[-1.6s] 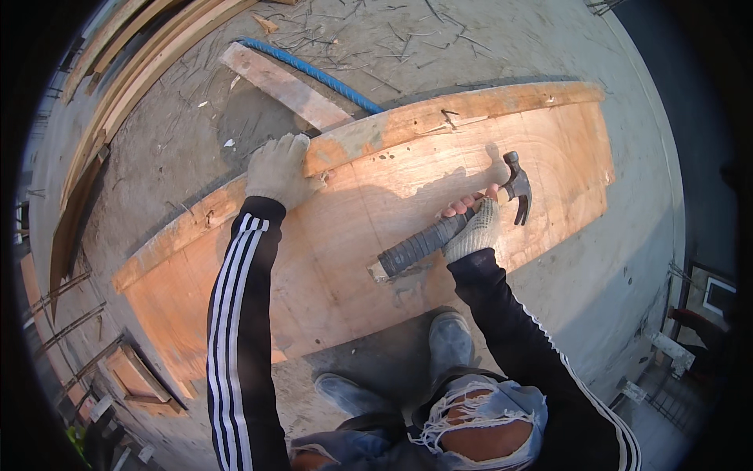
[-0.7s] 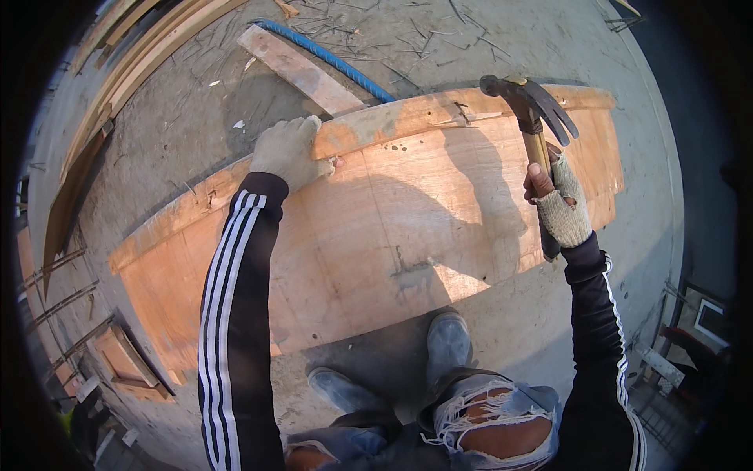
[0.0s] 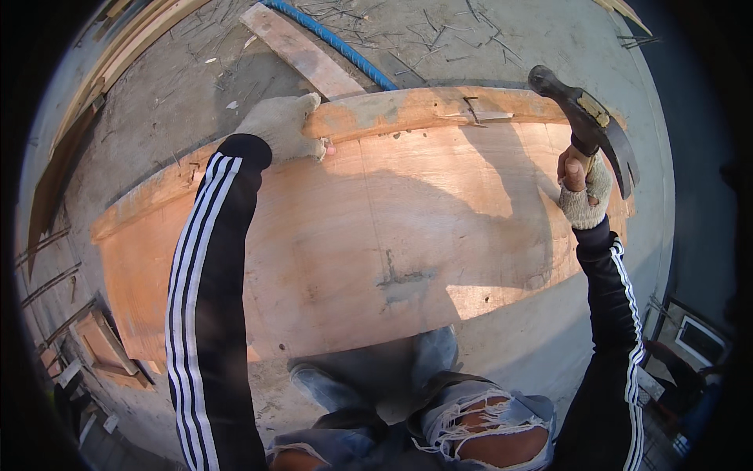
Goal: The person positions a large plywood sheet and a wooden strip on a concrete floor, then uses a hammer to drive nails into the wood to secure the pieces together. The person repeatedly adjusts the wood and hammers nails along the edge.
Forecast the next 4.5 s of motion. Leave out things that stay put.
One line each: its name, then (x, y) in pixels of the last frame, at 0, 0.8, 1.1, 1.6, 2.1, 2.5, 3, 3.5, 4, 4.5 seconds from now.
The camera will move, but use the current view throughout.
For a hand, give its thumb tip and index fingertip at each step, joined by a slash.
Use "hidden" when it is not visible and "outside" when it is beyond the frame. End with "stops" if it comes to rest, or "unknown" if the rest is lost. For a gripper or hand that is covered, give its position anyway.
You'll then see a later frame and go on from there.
claw hammer with taped handle: (582, 139) (524, 116) (574, 138) (480, 230) (437, 200) (455, 204) (450, 195) (523, 173) (513, 175) (497, 115)
large plywood sheet with wooden edge strip: (371, 218) (374, 221) (370, 220) (363, 212) (362, 211) (365, 210) (369, 209) (372, 202) (375, 199) (376, 194)
right hand: (563, 149)/(557, 146) (532, 141)/(550, 138) (573, 160)/(572, 159) (503, 199)/(480, 215) (471, 166)/(446, 182) (484, 172)/(461, 187) (480, 158)/(459, 177) (524, 193)/(540, 179) (519, 193)/(531, 158) (516, 134)/(535, 134)

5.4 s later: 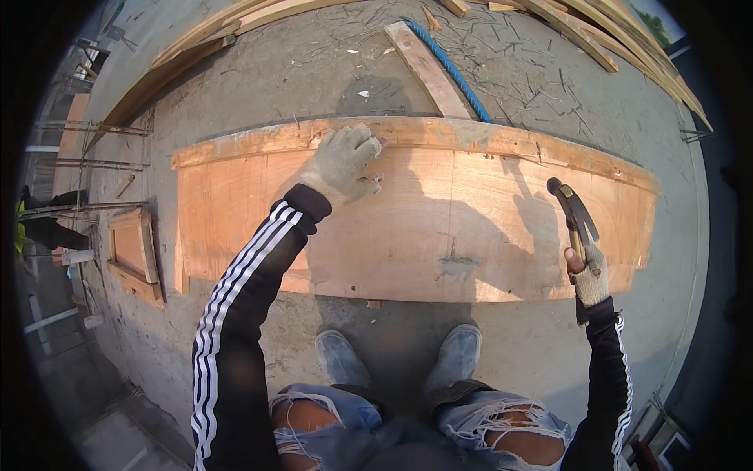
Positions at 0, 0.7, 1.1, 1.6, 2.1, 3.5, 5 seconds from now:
claw hammer with taped handle: (578, 239) (397, 159) (402, 148) (395, 137) (417, 153) (377, 160) (402, 222)
large plywood sheet with wooden edge strip: (435, 212) (359, 199) (353, 197) (344, 210) (335, 220) (321, 238) (347, 227)
left hand: (373, 179)/(373, 151) (279, 264)/(278, 273) (277, 267)/(278, 270) (258, 279)/(265, 266) (251, 286)/(259, 273) (245, 299)/(250, 284) (270, 243)/(264, 238)
right hand: (566, 252)/(571, 256) (392, 177)/(410, 178) (387, 159)/(404, 153) (389, 153)/(411, 164) (408, 175)/(421, 161) (371, 169)/(386, 154) (395, 213)/(398, 227)

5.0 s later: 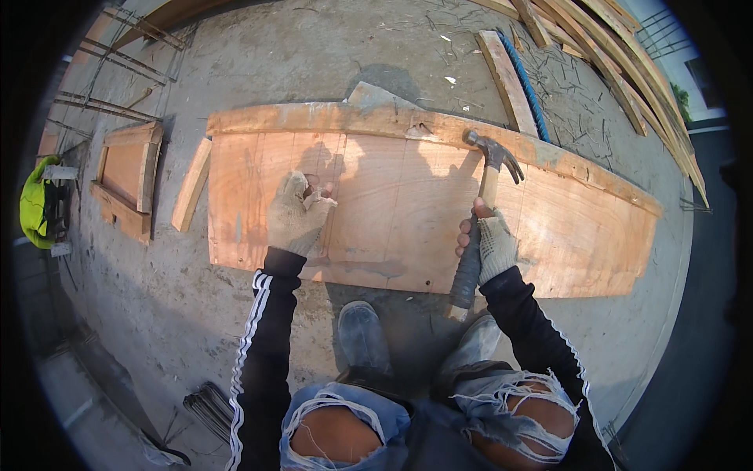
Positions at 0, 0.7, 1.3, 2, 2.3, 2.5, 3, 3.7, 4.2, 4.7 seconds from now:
claw hammer with taped handle: (484, 210) (445, 216) (443, 219) (440, 203) (504, 172) (500, 189) (525, 207) (519, 191) (529, 159) (496, 83)
large plywood sheet with wooden edge strip: (429, 200) (429, 200) (429, 200) (429, 200) (410, 199) (414, 198) (418, 175) (426, 176) (424, 167) (414, 159)
left hand: (328, 197)/(318, 190) (347, 140)/(341, 112) (343, 138)/(338, 118) (342, 143)/(336, 116) (363, 140)/(347, 99) (370, 138)/(357, 100) (378, 104)/(373, 75) (362, 266)/(382, 219) (349, 231)/(373, 202) (341, 231)/(375, 190)
right hand: (481, 199)/(476, 213) (441, 211)/(425, 231) (446, 207)/(428, 223) (447, 183)/(428, 201) (485, 197)/(498, 181) (493, 213)/(500, 204) (512, 229)/(519, 221) (510, 209)/(517, 201) (526, 181)/(534, 184) (498, 92)/(520, 99)

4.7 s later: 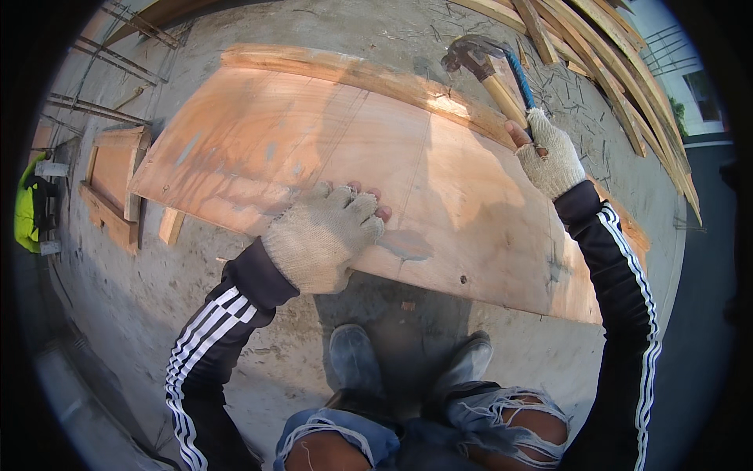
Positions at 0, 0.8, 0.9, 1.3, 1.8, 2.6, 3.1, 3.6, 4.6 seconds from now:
claw hammer with taped handle: (508, 106) (522, 97) (512, 103) (489, 104) (529, 142) (550, 140) (515, 188) (488, 164) (529, 103)
large plywood sheet with wooden edge strip: (418, 183) (416, 182) (418, 180) (422, 192) (420, 190) (423, 195) (412, 199) (418, 199) (421, 199)
left hand: (339, 258)/(376, 217) (347, 258)/(379, 219) (343, 253)/(377, 214) (350, 264)/(384, 228) (357, 271)/(387, 230) (355, 279)/(391, 235) (367, 292)/(398, 245) (365, 285)/(396, 242) (364, 286)/(394, 240)
right hand: (511, 117)/(532, 124) (517, 115)/(536, 115) (520, 126)/(537, 124) (486, 109)/(501, 114) (519, 159)/(525, 154) (543, 149)/(546, 163) (521, 156)/(504, 159) (497, 140)/(482, 148) (531, 132)/(546, 120)

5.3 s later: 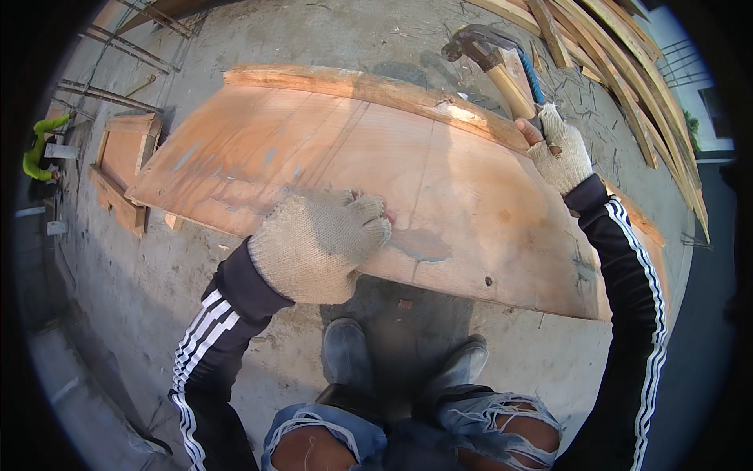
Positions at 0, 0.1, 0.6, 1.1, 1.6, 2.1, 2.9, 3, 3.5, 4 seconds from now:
claw hammer with taped handle: (514, 97) (542, 91) (571, 150) (554, 213) (541, 227) (551, 232) (541, 228) (543, 228) (532, 234) (534, 232)
large plywood sheet with wooden edge strip: (421, 191) (419, 189) (388, 184) (421, 178) (435, 172) (455, 201) (453, 199) (454, 200) (450, 183) (455, 190)
left hand: (354, 263)/(386, 223) (353, 264)/(386, 224) (371, 274)/(391, 240) (388, 265)/(399, 245) (232, 190)/(211, 189) (215, 204)/(204, 212) (247, 231)/(227, 242) (243, 226)/(216, 233) (322, 152)/(302, 117) (356, 126)/(339, 95)
right hand: (519, 123)/(536, 121) (534, 124)/(547, 117) (572, 169)/(575, 168) (554, 232)/(561, 227) (541, 244)/(544, 244) (543, 246)/(550, 256) (533, 243)/(540, 255) (534, 242)/(541, 256) (531, 241)/(533, 255) (530, 241)/(530, 257)

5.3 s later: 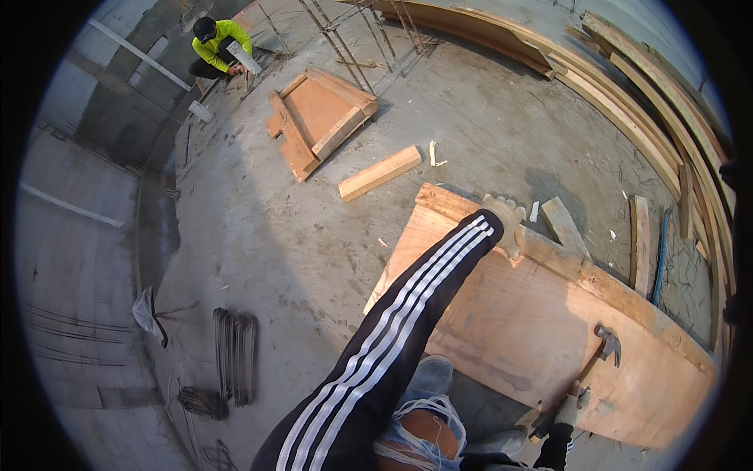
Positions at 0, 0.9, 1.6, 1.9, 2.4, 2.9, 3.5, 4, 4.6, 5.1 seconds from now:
claw hammer with taped handle: (582, 377) (624, 293) (669, 371) (671, 383) (681, 381) (711, 332) hidden (720, 316) hidden (630, 427)
large plywood sheet with wooden edge strip: (553, 336) (546, 335) (564, 322) (583, 310) (588, 314) (592, 319) (597, 320) (596, 318) (569, 301) (561, 316)
left hand: (511, 258)/(516, 217) (513, 258)/(512, 228) (542, 243)/(528, 195) (557, 224)/(550, 178) (541, 220)/(553, 180) (545, 241)/(556, 189) (545, 234)/(554, 191) (543, 235)/(555, 189) (539, 233)/(545, 193) (536, 235)/(524, 209)
right hand: (578, 381)/(578, 383) (619, 326)/(633, 321) (650, 388)/(661, 388) (652, 401)/(662, 400) (661, 401)/(673, 395) unknown

